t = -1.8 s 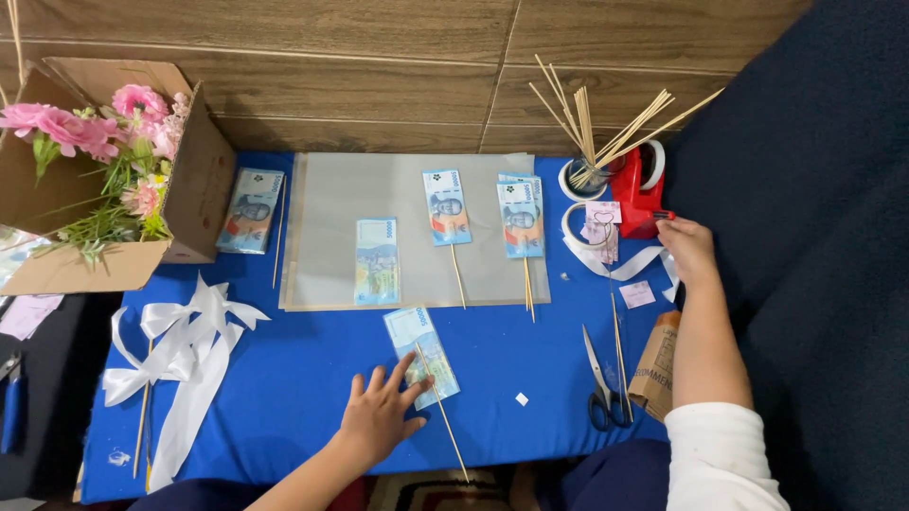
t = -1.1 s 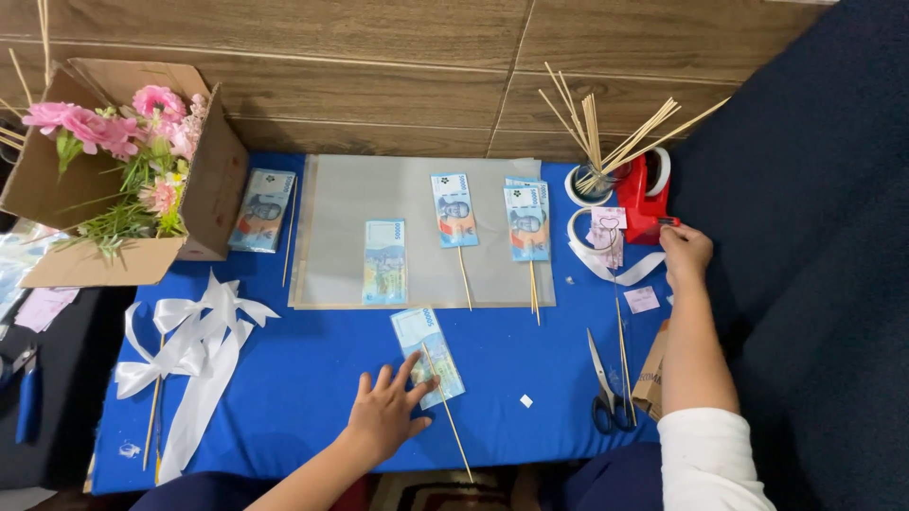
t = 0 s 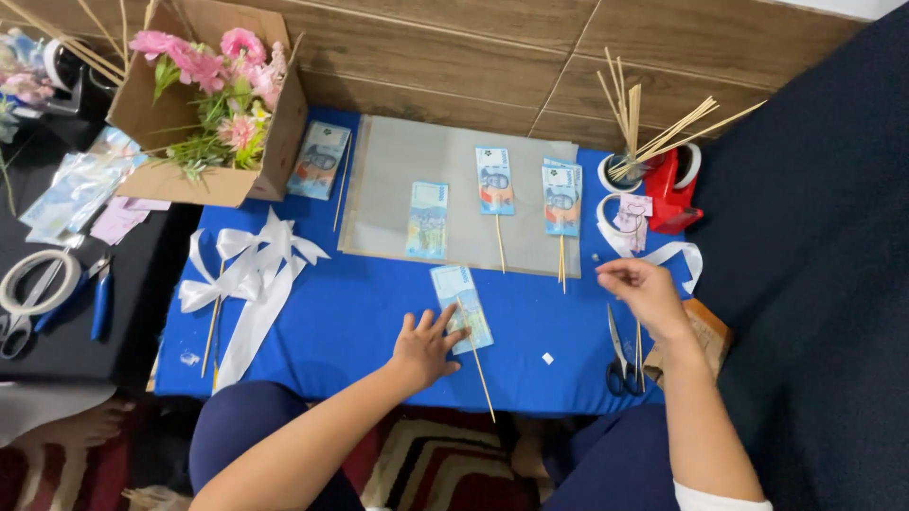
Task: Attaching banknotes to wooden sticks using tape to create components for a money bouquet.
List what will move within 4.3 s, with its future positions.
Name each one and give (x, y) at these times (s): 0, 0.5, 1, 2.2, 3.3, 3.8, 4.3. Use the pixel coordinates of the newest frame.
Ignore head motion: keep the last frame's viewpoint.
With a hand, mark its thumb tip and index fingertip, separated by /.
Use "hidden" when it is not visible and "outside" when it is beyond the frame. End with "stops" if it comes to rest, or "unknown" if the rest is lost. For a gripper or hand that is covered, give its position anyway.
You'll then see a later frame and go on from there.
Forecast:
blue banknote in clear sleeve: (462, 308) (462, 308) (462, 308) (462, 308) (494, 261) (488, 181) (489, 179)
thin wooden stick: (477, 362) (477, 362) (477, 362) (477, 362) (507, 320) (496, 233) (495, 227)
left hand: (458, 366)/(463, 332) (457, 355)/(463, 332) (440, 346)/(454, 334) (439, 353)/(462, 339) (364, 229)/(366, 217) (351, 226)/(352, 219) (333, 219)/(334, 214)
right hand: (597, 276)/(600, 265) (484, 346)/(471, 304) (470, 326)/(468, 312) (470, 336)/(470, 310) (511, 381)/(516, 384) (498, 267)/(504, 267) (419, 252)/(448, 251)

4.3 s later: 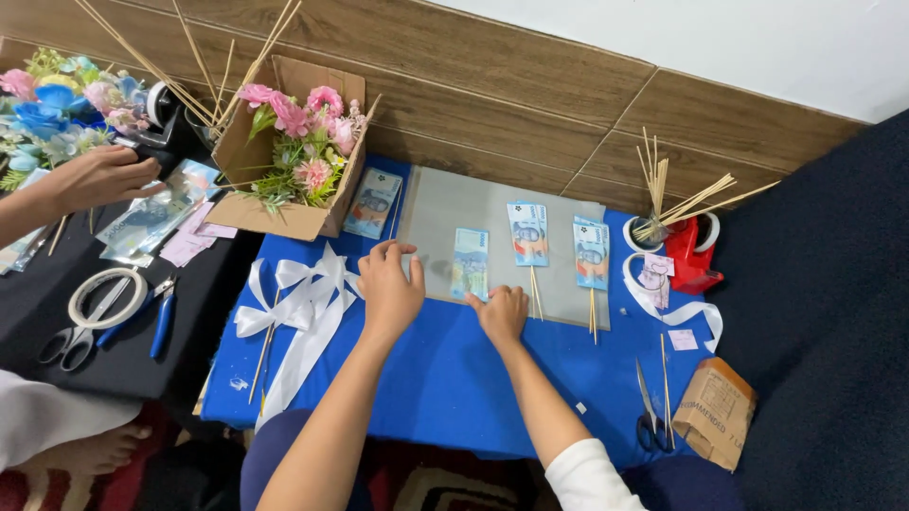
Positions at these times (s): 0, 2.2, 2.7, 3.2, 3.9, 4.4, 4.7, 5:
blue banknote in clear sleeve: (470, 263) (470, 263) (470, 263) (470, 263) (470, 263) (499, 356) stops
thin wooden stick: hidden hidden hidden (674, 193) (648, 366) (539, 422) (522, 414) (521, 416)
right hand: (466, 296)/(493, 297) (722, 273)/(711, 265) (664, 187)/(669, 183) (678, 174)/(681, 180) (655, 338)/(657, 317) (526, 404)/(519, 384) (514, 405)/(507, 382) (513, 400)/(508, 378)

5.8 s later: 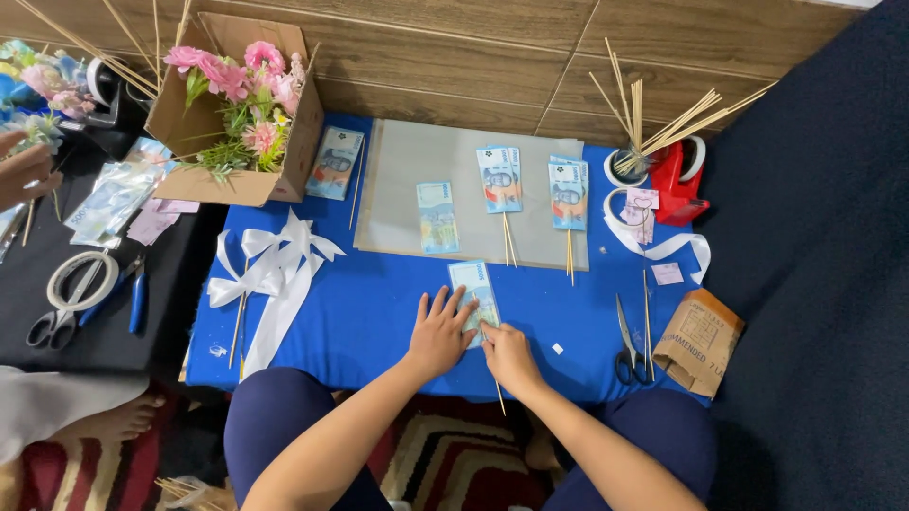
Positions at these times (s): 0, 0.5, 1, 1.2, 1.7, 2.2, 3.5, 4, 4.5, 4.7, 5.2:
right hand: (484, 343)/(480, 324) (486, 347)/(480, 325) (486, 347)/(481, 324) (485, 349)/(491, 333) (480, 359)/(502, 335) (583, 301)/(595, 291) (692, 189)/(692, 191) (698, 196)/(702, 197) (694, 202)/(698, 202) stops

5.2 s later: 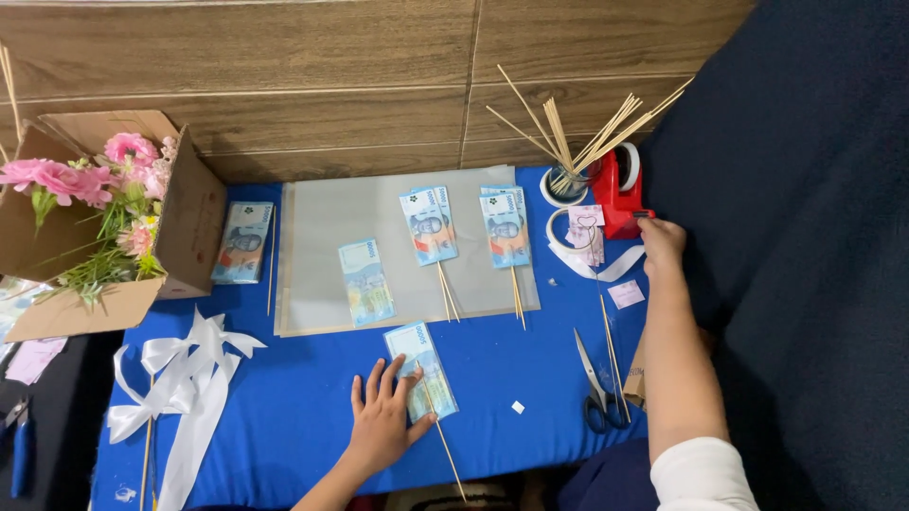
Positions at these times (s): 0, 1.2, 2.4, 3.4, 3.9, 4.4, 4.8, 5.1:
right hand: (640, 220)/(641, 216) (590, 247)/(587, 239) (437, 403)/(428, 363) (437, 376)/(434, 364) (430, 361)/(422, 343) (415, 371)/(408, 350) stops

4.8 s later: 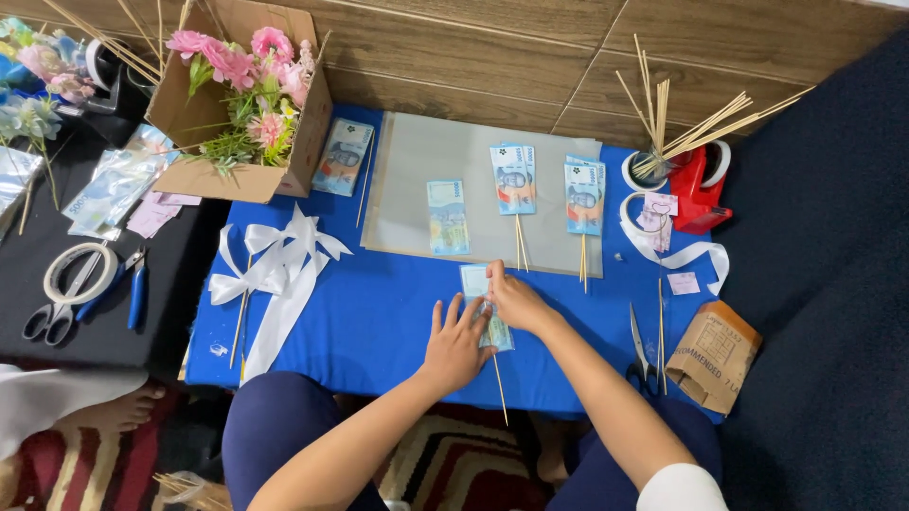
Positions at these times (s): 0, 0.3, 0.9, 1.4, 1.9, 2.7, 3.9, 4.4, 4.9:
right hand: (489, 302)/(488, 282) (489, 301)/(489, 281) (489, 302)/(486, 283) (489, 308)/(496, 270) (496, 299)/(509, 298) (737, 209)/(727, 202) (720, 213)/(725, 207) (722, 215)/(724, 210) (715, 221)/(745, 224)

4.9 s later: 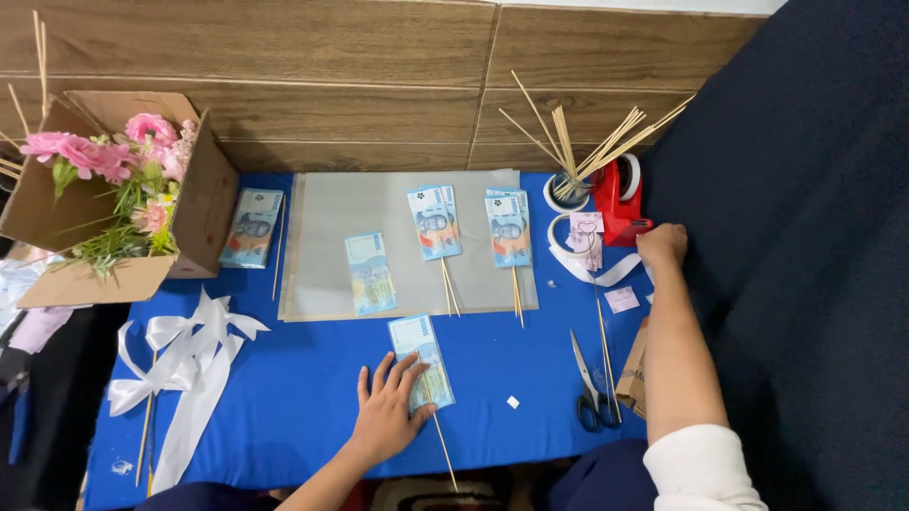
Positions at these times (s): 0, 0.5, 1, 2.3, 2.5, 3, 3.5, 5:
blue banknote in clear sleeve: (422, 363) (422, 363) (422, 363) (422, 363) (422, 363) (422, 363) (422, 363) (444, 248)
thin wooden stick: (436, 422) (436, 422) (436, 422) (436, 422) (436, 422) (436, 422) (436, 422) (454, 320)
left hand: (436, 404)/(425, 366) (434, 410)/(421, 376) (428, 415)/(418, 382) (433, 428)/(419, 381) (433, 428)/(418, 385) (431, 428)/(417, 388) (431, 430)/(418, 384) (259, 328)/(236, 306)
right hand: (638, 237)/(668, 235) (556, 287)/(557, 272) (448, 380)/(447, 371) (425, 405)/(425, 388) (422, 408)/(422, 388) (419, 409)/(419, 377) (420, 408)/(454, 357) (448, 365)/(455, 360)

